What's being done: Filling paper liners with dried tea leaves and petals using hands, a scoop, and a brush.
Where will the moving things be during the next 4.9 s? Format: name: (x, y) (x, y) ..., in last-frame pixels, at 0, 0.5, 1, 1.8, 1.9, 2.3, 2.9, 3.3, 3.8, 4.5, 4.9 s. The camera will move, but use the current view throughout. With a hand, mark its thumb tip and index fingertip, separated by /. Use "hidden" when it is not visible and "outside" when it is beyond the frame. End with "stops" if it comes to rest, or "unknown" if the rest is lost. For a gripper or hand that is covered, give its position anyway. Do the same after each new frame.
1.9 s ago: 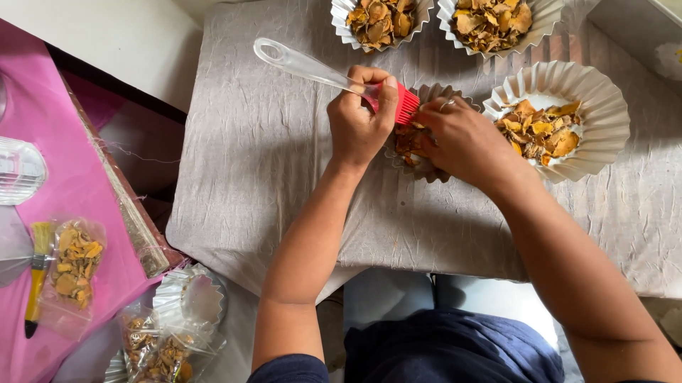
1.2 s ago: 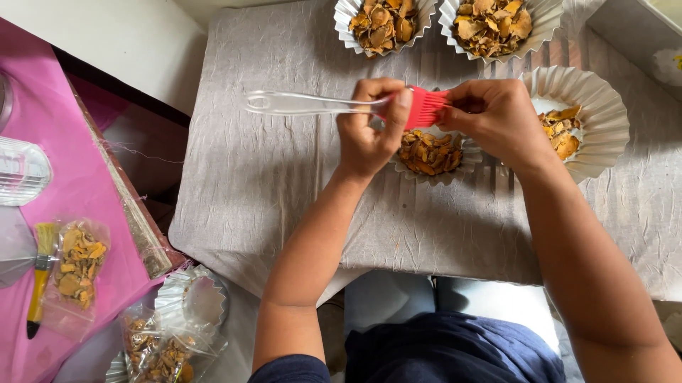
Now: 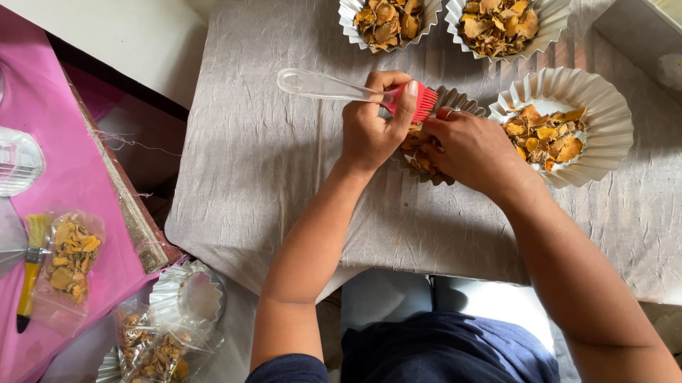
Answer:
red silicone brush with clear handle: (358, 94) (346, 104) (354, 99) (346, 96) (342, 94) (354, 95) (357, 93) (360, 92) (351, 97) (356, 91) (360, 88)
dried orange slice: hidden hidden hidden (436, 119) (437, 115) (486, 100) hidden hidden hidden hidden hidden
dried orange slice: hidden hidden hidden hidden hidden hidden hidden hidden (435, 122) (539, 107) hidden
right hand: (426, 148)/(425, 134) (444, 116)/(441, 101) (511, 122)/(521, 109) (444, 125)/(438, 118) (441, 121)/(438, 114) (507, 105)/(495, 102) (437, 156)/(435, 133) (429, 152)/(435, 135) (441, 131)/(431, 122) (536, 121)/(531, 112) (515, 102)/(531, 105)

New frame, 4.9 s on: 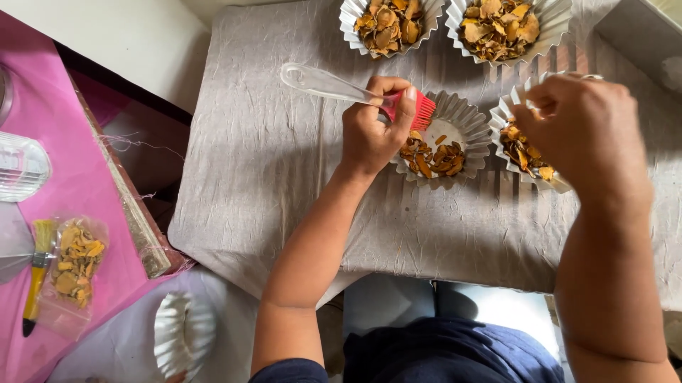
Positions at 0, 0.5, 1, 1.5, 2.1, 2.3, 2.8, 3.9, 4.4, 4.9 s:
red silicone brush with clear handle: (359, 95) (365, 93) (349, 109) (355, 94) (359, 87) (365, 88) (375, 119) (548, 144) (638, 63) (630, 58)
small fluted tin of dried slices: hidden hidden hidden (184, 262) (184, 262) (184, 262) (184, 262) (184, 262) (187, 192) (189, 151)
left hand: (411, 96)/(409, 94) (414, 91)/(410, 93) (410, 102)/(408, 97) (409, 97)/(409, 94) (408, 88)/(402, 88) (413, 90)/(409, 90) (423, 107)/(417, 92) (446, 142)/(439, 103) (237, 196)/(209, 198) (258, 164)/(240, 164)
right hand: (515, 107)/(531, 110) (435, 162)/(436, 159) (458, 110)/(451, 106) (525, 113)/(521, 102) (422, 152)/(419, 131) (444, 140)/(435, 130) (469, 101)/(462, 97) (490, 113)/(469, 101) outside/(644, 55) outside/(620, 49)

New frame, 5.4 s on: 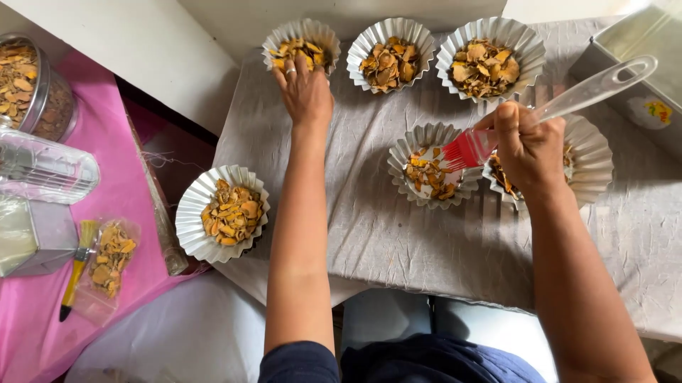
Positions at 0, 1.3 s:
small fluted tin of dried slices: (302, 52) (301, 71)
left hand: (321, 89)/(321, 75) (270, 232)/(261, 228)
right hand: (508, 108)/(478, 126) (503, 102)/(467, 116)

